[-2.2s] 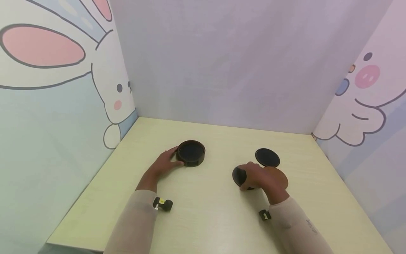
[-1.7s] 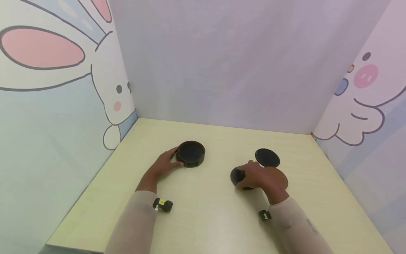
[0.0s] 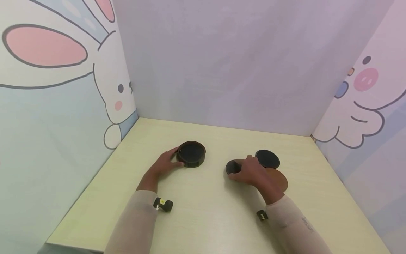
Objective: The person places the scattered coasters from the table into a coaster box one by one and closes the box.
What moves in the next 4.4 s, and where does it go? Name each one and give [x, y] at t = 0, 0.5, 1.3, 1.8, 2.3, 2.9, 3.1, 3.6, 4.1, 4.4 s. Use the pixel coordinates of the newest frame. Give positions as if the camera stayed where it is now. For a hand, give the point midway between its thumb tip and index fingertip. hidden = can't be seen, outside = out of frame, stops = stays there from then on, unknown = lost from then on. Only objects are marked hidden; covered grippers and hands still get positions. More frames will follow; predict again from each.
black round coaster: [237, 169] [231, 160] [221, 154] [211, 152] [204, 150] [197, 148] [193, 150] [190, 150] stops
right hand: [234, 170] [228, 160] [217, 154] [207, 153] [199, 150] [191, 149] [189, 150] [185, 150] stops

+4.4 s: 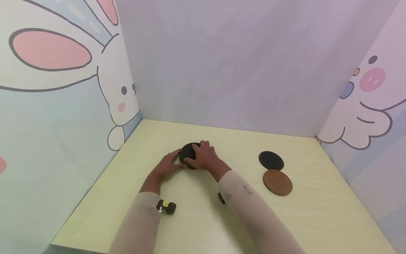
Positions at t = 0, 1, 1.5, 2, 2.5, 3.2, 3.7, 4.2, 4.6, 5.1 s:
right hand: [188, 153] [214, 143] [232, 142] [246, 147] [256, 154] [266, 162] [267, 163] [266, 161] [266, 159] [264, 157]

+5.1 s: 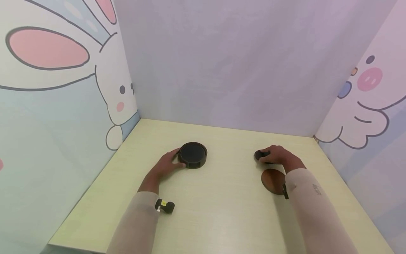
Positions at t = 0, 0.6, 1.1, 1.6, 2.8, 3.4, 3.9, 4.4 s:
black round coaster: [266, 157] [254, 152] [240, 150] [228, 149] [196, 147] [192, 150] stops
right hand: [263, 156] [251, 152] [237, 152] [224, 152] [192, 148] [188, 150] stops

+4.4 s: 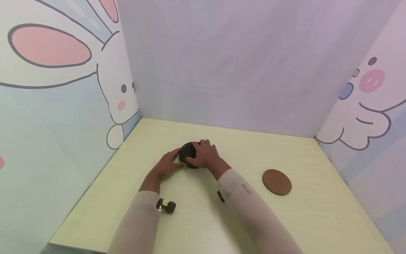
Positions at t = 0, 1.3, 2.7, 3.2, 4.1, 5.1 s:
right hand: [189, 152] [199, 151] [238, 165] [257, 166] [270, 179] [270, 181]

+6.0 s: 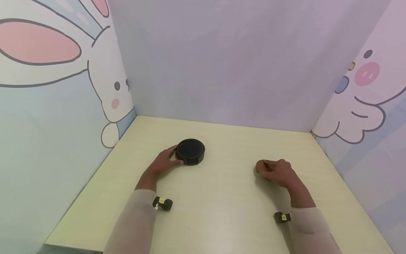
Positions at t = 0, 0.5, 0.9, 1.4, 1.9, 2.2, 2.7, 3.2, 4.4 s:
brown round coaster: [268, 169] [264, 163] [261, 159] [252, 153] [239, 147] [230, 145] [219, 141] [208, 140] [193, 146]
right hand: [264, 169] [261, 163] [258, 159] [249, 153] [235, 147] [226, 145] [215, 141] [204, 139] [186, 147]

